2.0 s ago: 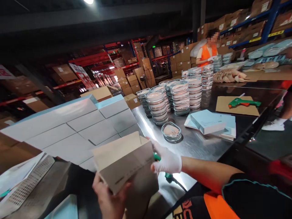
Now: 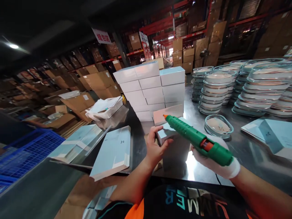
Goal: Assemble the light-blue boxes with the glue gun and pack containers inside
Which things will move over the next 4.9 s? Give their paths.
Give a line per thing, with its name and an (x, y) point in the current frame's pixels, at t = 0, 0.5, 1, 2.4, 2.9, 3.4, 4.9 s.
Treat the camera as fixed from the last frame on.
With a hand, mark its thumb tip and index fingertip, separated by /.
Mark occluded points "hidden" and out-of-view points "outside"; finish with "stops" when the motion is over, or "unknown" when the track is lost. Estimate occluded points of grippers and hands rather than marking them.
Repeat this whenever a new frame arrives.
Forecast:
green glue gun: (196, 140) (209, 120) (198, 138) (198, 138) (198, 138) (198, 138) (206, 136)
light-blue box: (171, 140) (173, 139) (177, 143) (152, 113) (177, 154) (172, 144) (156, 143)
oval glass container with lid: (218, 126) (218, 126) (218, 126) (220, 126) (191, 136) (170, 138) hidden
left hand: (172, 139)/(162, 129) (167, 136)/(158, 127) (164, 136)/(160, 128) (148, 131)/(138, 121) (173, 155)/(162, 141) unknown
right hand: (189, 145)/(195, 145) (198, 128)/(197, 130) (195, 122)/(190, 119) (218, 124)/(221, 129) (195, 132)/(191, 122) (180, 150)/(180, 128) (211, 149)/(211, 142)

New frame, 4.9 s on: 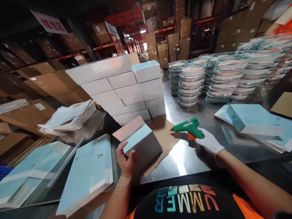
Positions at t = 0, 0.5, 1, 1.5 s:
green glue gun: (188, 128) (178, 140) (189, 120) (183, 139)
light-blue box: (141, 146) (160, 143) stops
left hand: (132, 149)/(126, 143) (157, 142)/(149, 135) (155, 141)/(147, 136) (150, 141)/(145, 134)
right hand: (194, 139)/(194, 131) (176, 147)/(178, 147) (181, 127)/(183, 130) (174, 122)/(172, 120)

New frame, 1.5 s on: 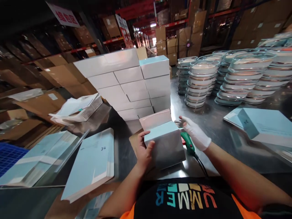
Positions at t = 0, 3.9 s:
light-blue box: (164, 143) (120, 61)

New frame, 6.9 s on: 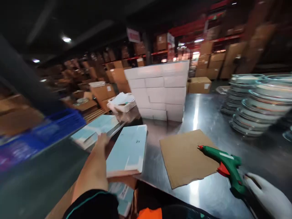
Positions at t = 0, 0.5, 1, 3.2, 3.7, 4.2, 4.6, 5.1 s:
light-blue box: (129, 148) (129, 148) (129, 148) hidden (142, 137) (220, 165) (232, 182) (205, 183)
long translucent glue sticks: (116, 130) (148, 147) (190, 170) outside stops

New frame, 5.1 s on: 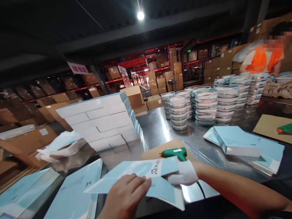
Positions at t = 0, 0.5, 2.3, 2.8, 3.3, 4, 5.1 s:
green glue gun: (176, 153) (176, 153) (168, 155) (181, 139) (182, 168) stops
light-blue box: (139, 178) (155, 159) (150, 161) (151, 162) (157, 166) (151, 165) (143, 148)
left hand: (143, 186)/(153, 181) (152, 164)/(142, 150) (150, 158)/(144, 149) (142, 155)/(139, 148) (143, 152)/(144, 147) (144, 155)/(147, 153) (129, 157)/(132, 153)
right hand: (165, 175)/(160, 168) (175, 148)/(171, 139) (162, 162)/(165, 165) (176, 143)/(178, 148) (165, 136)/(161, 134) (160, 154)/(155, 150) (180, 101)/(180, 103)

